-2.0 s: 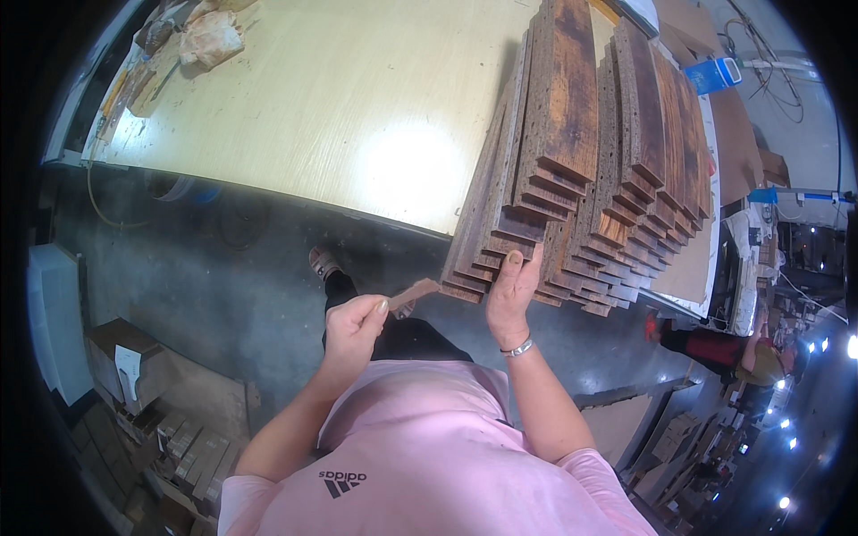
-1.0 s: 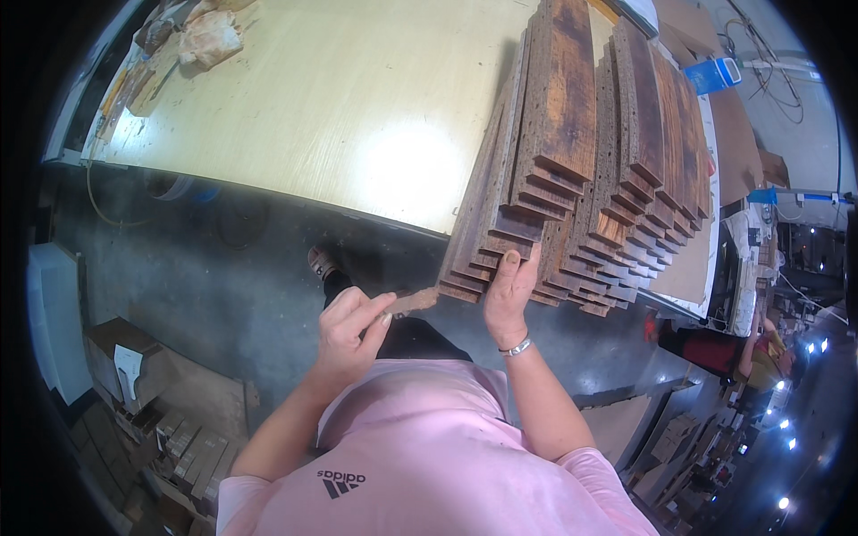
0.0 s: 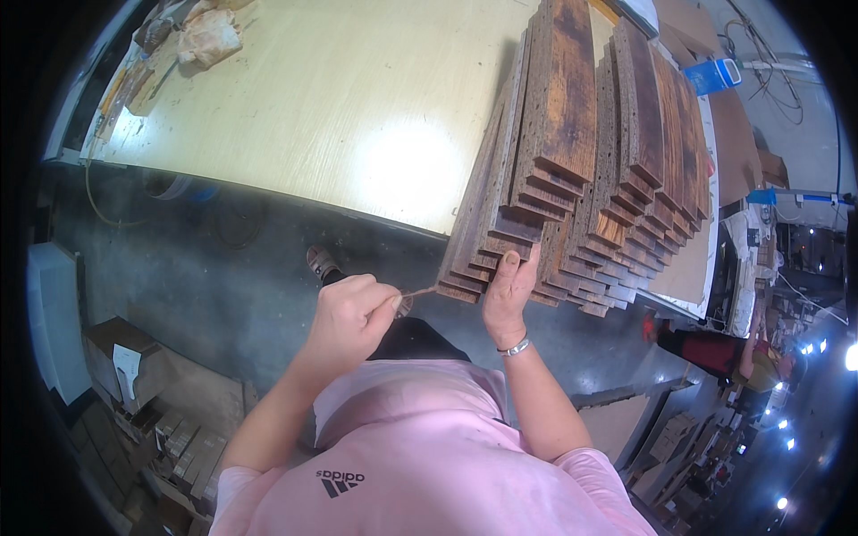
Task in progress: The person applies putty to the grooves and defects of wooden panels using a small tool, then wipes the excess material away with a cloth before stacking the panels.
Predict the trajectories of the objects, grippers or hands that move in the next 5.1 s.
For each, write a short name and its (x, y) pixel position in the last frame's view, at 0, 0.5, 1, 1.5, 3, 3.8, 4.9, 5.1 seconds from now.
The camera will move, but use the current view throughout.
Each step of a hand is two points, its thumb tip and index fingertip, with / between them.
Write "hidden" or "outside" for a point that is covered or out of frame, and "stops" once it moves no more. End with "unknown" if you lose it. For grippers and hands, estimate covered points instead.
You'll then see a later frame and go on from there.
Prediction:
putty knife with brown-coated blade: (409, 295) (396, 284) (401, 291) (404, 294) (249, 225) (116, 110) (114, 122) (113, 123)
left hand: (392, 299)/(394, 294) (381, 277)/(388, 292) (383, 285)/(391, 299) (385, 291)/(393, 305) (237, 247)/(245, 234) (110, 126)/(114, 124) stops

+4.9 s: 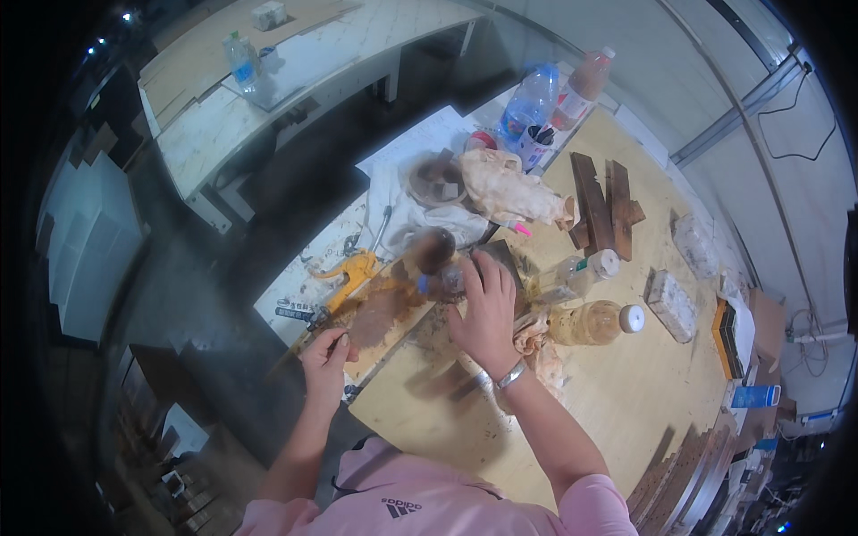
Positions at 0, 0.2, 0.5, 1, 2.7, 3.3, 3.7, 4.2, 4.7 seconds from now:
putty knife with brown-coated blade: (353, 336) (345, 330) (353, 341) (372, 345) (409, 260) (380, 281) (411, 257) stops
left hand: (345, 338)/(349, 332) (337, 337)/(339, 330) (348, 351)/(349, 344) (366, 360)/(365, 352) (399, 272)/(400, 279) (366, 295)/(367, 300) (388, 269)/(393, 260) (395, 283)/(413, 264) (392, 282)/(405, 268)
right hand: (460, 304)/(466, 260) (451, 309)/(451, 275) (431, 373)/(429, 359) (460, 322)/(462, 285) (431, 266)/(440, 231) (428, 268)/(438, 231) stops

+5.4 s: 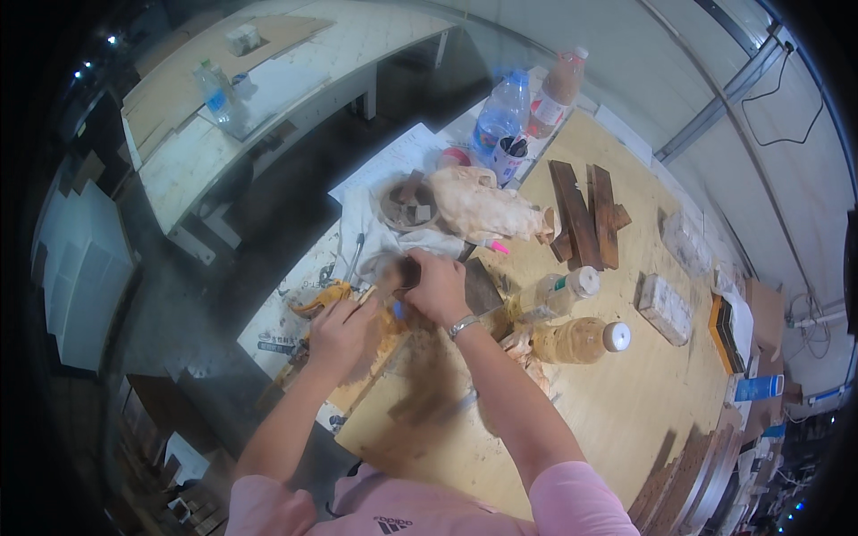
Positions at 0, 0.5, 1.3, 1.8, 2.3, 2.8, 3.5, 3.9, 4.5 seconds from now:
putty knife with brown-coated blade: (382, 285) (370, 279) (349, 317) (346, 332) (403, 404) hidden hidden (449, 410) (454, 415)
cut-off plastic bottle top with blue cap: (405, 310) (405, 310) (424, 304) (422, 320) (457, 374) (454, 401) (462, 400) (464, 397) (470, 399)
left hand: (364, 313)/(372, 301) (363, 288)/(369, 285) (332, 326)/(337, 325) (336, 346)/(341, 344) (382, 414)/(382, 408) (429, 417)/(434, 416) (432, 408)/(438, 406) (441, 422)/(445, 423) (440, 429)/(442, 430)
right hand: (399, 294)/(408, 256) (400, 293)/(409, 257) (435, 305)/(445, 273) (427, 332)/(434, 313) (480, 355)/(456, 348) (481, 383)/(445, 377) (487, 381)/(453, 374) (490, 379)/(457, 372) (492, 379)/(462, 369)

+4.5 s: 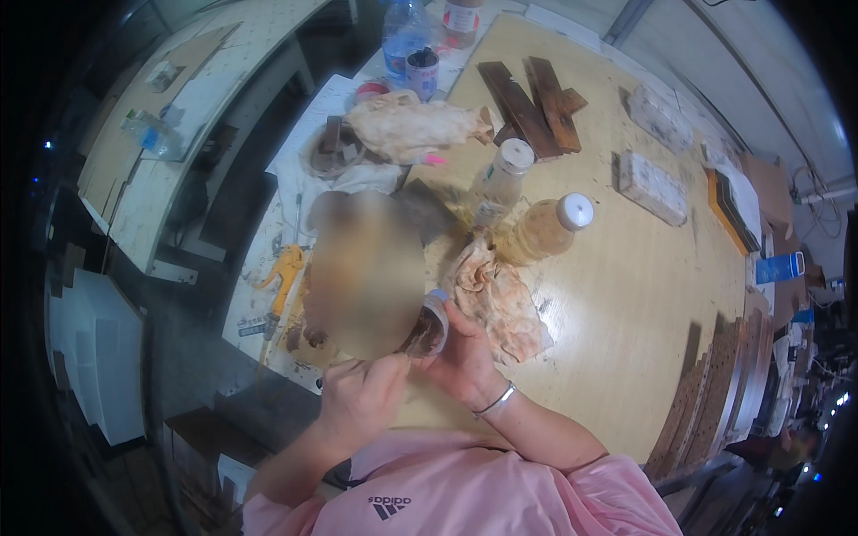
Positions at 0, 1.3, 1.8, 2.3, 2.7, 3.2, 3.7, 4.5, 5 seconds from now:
putty knife with brown-coated blade: (409, 346) hidden (381, 349) (398, 338) (353, 318) (350, 329) (454, 376) (615, 481) (610, 501)
cut-off plastic bottle top with blue cap: (428, 326) (429, 328) (429, 328) (426, 326) (412, 284) (385, 273) (423, 290) hidden hidden
left hand: (399, 365)/(398, 365) (386, 352)/(385, 354) (382, 349)/(385, 351) (387, 353)/(388, 354) (332, 330)/(334, 337) (331, 349)/(337, 348) (438, 395)/(444, 377) (608, 487)/(606, 485) (602, 508)/(607, 502)
right hand: (450, 299)/(418, 296) (446, 302)/(426, 300) (451, 302)/(431, 299) (452, 302)/(426, 299) (413, 274)/(413, 274) (387, 264)/(411, 265) (536, 353)/(545, 339) (656, 478)/(667, 465) (650, 474)/(646, 469)

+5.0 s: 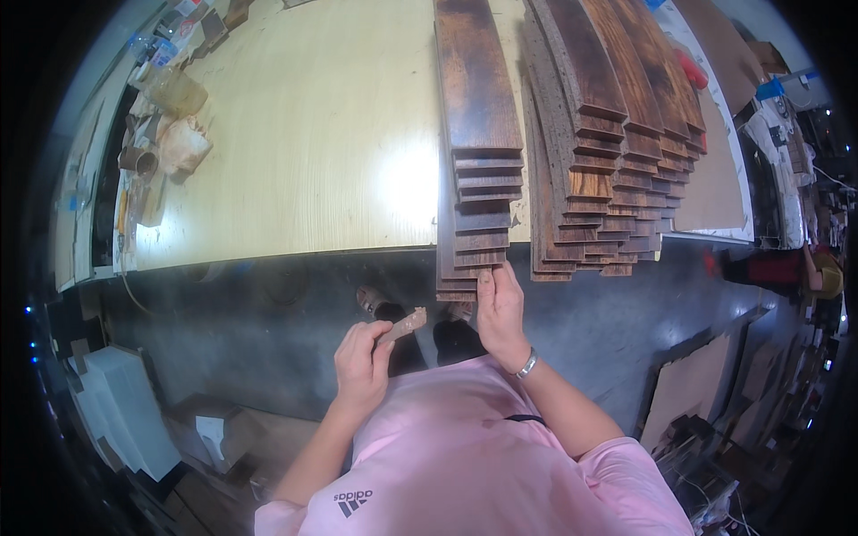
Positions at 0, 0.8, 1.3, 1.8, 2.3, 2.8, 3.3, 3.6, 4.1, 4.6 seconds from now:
putty knife with brown-coated blade: (399, 328) (418, 316) (419, 314) (418, 316) (420, 314) (418, 313) (419, 314) (412, 307) (420, 310) (420, 311)
left hand: (388, 342)/(388, 329) (404, 326)/(402, 317) (405, 327)/(403, 319) (402, 327)/(401, 319) (405, 324)/(405, 316) (404, 324)/(403, 315) (404, 323)/(404, 315) (396, 314)/(406, 318) (405, 313)/(414, 321) (403, 317)/(413, 324)

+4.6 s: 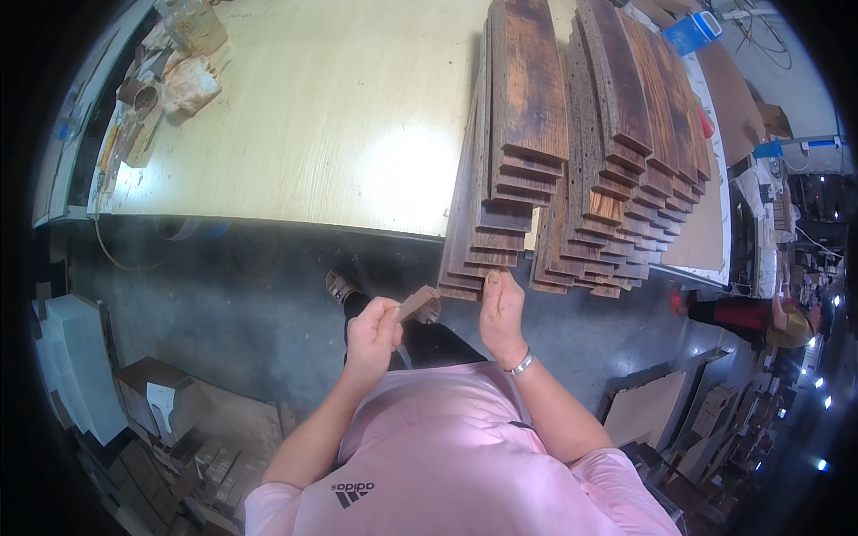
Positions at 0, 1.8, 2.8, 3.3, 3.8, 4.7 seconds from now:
left hand: (394, 306)/(402, 315) (400, 311)/(408, 300) (397, 323)/(400, 303) (398, 322)/(402, 303) (399, 316)/(406, 302) (398, 312)/(406, 301)

